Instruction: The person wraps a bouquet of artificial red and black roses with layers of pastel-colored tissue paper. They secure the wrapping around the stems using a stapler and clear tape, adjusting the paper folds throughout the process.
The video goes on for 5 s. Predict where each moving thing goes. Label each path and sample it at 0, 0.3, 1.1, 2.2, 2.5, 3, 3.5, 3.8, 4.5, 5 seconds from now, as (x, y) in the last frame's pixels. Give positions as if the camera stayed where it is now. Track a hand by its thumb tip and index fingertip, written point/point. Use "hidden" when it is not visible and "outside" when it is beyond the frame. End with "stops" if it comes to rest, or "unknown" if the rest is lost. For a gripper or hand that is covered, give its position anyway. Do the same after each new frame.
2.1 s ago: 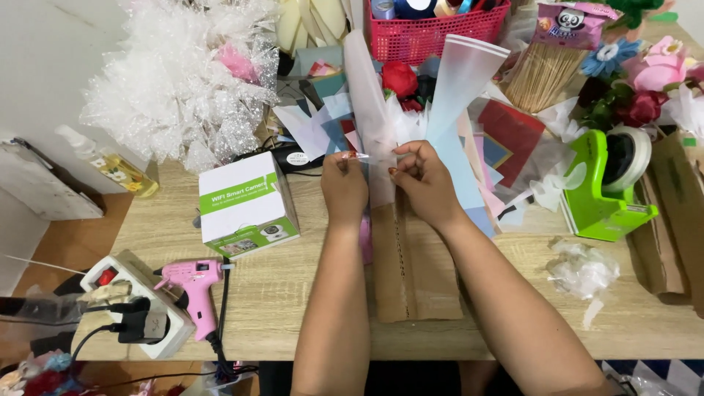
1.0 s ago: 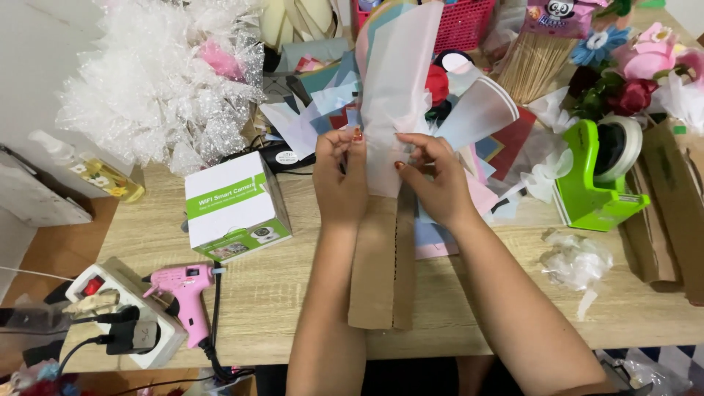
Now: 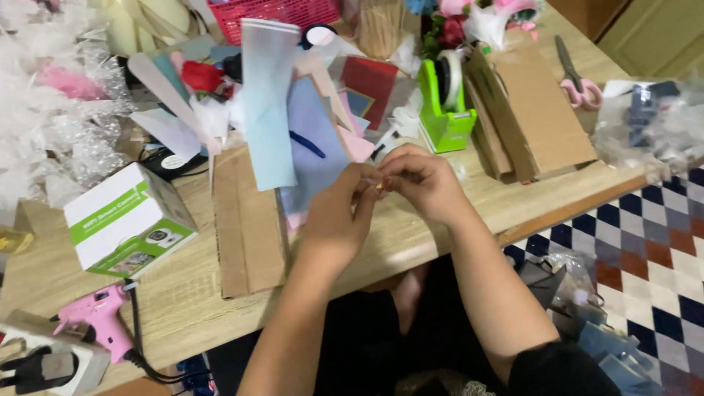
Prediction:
rose bouquet on cardboard base: (233, 160) (233, 160) (233, 160) (248, 155) (252, 150) (254, 152) (262, 161) (263, 168) stops
translucent light blue wrapping sheet: (268, 108) (268, 108) (268, 108) (275, 86) (269, 64) (252, 61) (272, 69) (221, 118) (227, 106) (215, 121)
strip of clear tape: (381, 179) (446, 171) hidden hidden hidden hidden hidden hidden hidden hidden
left hand: (373, 191)/(382, 177) (432, 175)/(442, 166) (431, 219)/(431, 204) (239, 160)/(225, 152) (242, 167)/(224, 150) (239, 172)/(222, 151) (247, 175)/(222, 161) (251, 184)/(235, 169) (254, 155)/(250, 158) (246, 152)/(247, 166)
right hand: (381, 183)/(379, 178) (456, 175)/(455, 169) (434, 190)/(427, 170) (264, 155)/(302, 111) (286, 135)/(299, 132) (296, 123)/(305, 128) (274, 144)/(289, 140) (279, 150)/(282, 141) (271, 155)/(281, 144) (277, 152)/(280, 146)

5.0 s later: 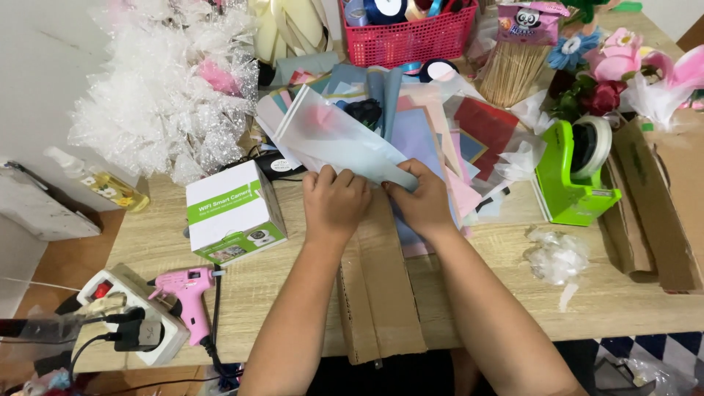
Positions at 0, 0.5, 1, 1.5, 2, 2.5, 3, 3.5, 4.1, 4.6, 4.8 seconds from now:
rose bouquet on cardboard base: (368, 195) (367, 193) (367, 194) (354, 194) (356, 189) (357, 189) (326, 195) (336, 209) stops
translucent light blue wrapping sheet: (343, 143) (350, 138) (372, 134) (386, 152) (422, 144) (415, 192) (379, 168) (379, 173) (506, 115) (412, 172) (411, 163)
left hand: (358, 177)/(355, 190) (352, 177)/(352, 181) (357, 175)/(360, 177) (354, 170)/(358, 176) (355, 177)/(359, 177) (356, 182)/(357, 182) (328, 182)/(334, 178) (366, 181)/(366, 198) (360, 137)/(351, 150) (418, 180)/(410, 170) (417, 178)/(399, 164)
right hand: (386, 183)/(390, 177) (387, 189)/(382, 181) (388, 173)/(385, 172) (397, 176)/(392, 166) (437, 167)/(435, 157) (409, 180)/(405, 181) (412, 191)/(406, 178) (407, 166)/(397, 171) (531, 100)/(524, 115) (432, 160)/(434, 166) (437, 160)/(420, 159)

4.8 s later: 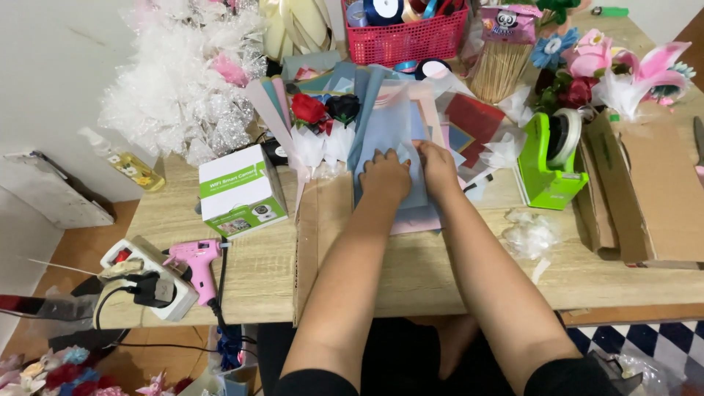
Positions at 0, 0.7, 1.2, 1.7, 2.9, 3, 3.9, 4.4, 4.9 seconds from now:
rose bouquet on cardboard base: (326, 181) (326, 181) (326, 181) (326, 181) (351, 179) (360, 174) (374, 171) stops
blue-handled pliers: hidden hidden (456, 112) (399, 151) hidden hidden hidden hidden hidden
left hand: (405, 163)/(390, 151) (378, 173)/(382, 173) (426, 187)/(399, 156) (398, 194)/(379, 177) (376, 195)/(324, 140) (387, 198)/(338, 137) (388, 171)/(371, 133) (375, 159)/(369, 156) (364, 154)/(362, 154)
right hand: (422, 145)/(407, 145) (410, 178)/(412, 171) (464, 134)/(473, 117) (411, 153)/(429, 131) (375, 175)/(375, 152) (384, 170)/(387, 150) (398, 157)/(399, 160) (388, 159)/(390, 157) (387, 161)/(423, 149)

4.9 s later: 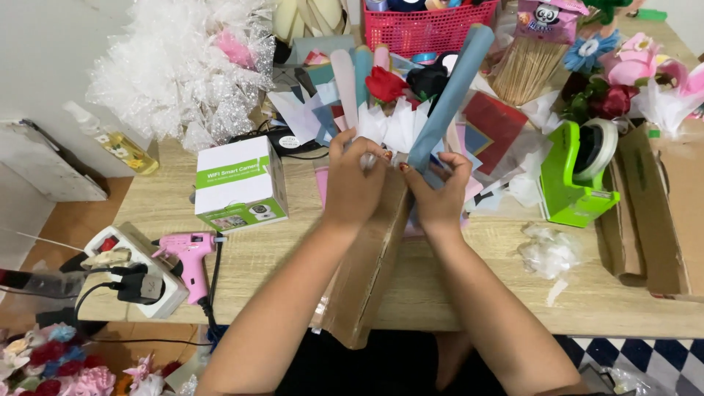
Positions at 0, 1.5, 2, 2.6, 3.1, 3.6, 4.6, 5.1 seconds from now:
rose bouquet on cardboard base: (389, 174) (398, 170) (370, 178) (369, 177) (369, 177) (369, 177) (369, 177) (373, 182)
strip of clear tape: (387, 158) (350, 170) (339, 171) (384, 175) (434, 209) (555, 252) (540, 242) hidden
left hand: (382, 159)/(379, 160) (362, 156)/(360, 155) (346, 158)/(352, 147) (385, 181)/(385, 166) (439, 220)/(449, 195) (551, 287)/(550, 245) (534, 281)/(538, 249) (361, 189)/(314, 171)
right hand: (405, 168)/(445, 157) (426, 153)/(436, 141) (378, 163)/(387, 150) (382, 184)/(391, 156) (434, 216)/(447, 187) (564, 245)/(566, 238) (557, 250)/(556, 241) (407, 193)/(406, 179)

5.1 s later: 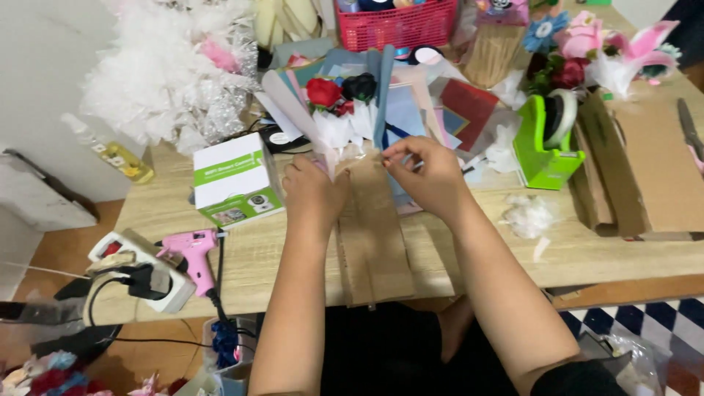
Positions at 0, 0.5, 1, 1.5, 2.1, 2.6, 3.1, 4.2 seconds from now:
left hand: (348, 173)/(303, 161) (342, 167)/(343, 160) (352, 173)/(356, 164) (346, 174)/(353, 157) (346, 176)/(364, 162) (348, 179)/(364, 154) (348, 174)/(365, 147) (355, 169)/(368, 145)
right hand: (389, 167)/(387, 155) (362, 168)/(364, 151) (363, 161)/(361, 153) (369, 151)/(361, 152) (375, 149)/(371, 150) (380, 148)/(377, 150) (382, 148)/(380, 151) (393, 143)/(390, 145)

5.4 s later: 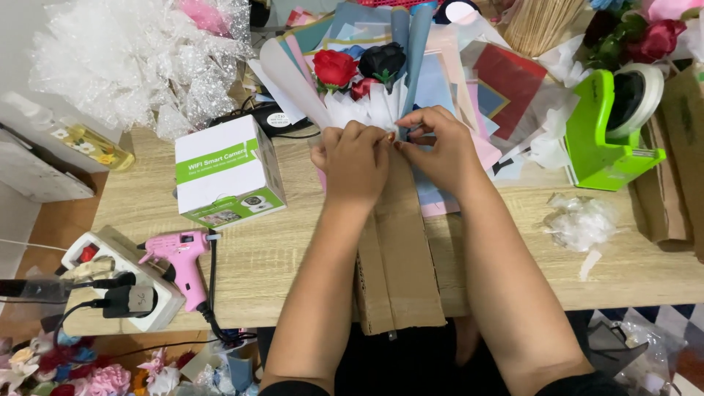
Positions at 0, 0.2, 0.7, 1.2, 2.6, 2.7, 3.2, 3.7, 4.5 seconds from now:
right hand: (403, 145)/(402, 125) (401, 145)/(399, 126) (403, 136)/(396, 131) (401, 138)/(396, 130) (397, 145)/(411, 132) (399, 141)/(413, 130) (407, 137)/(424, 126) (413, 135)/(412, 125) (409, 132)/(408, 122)

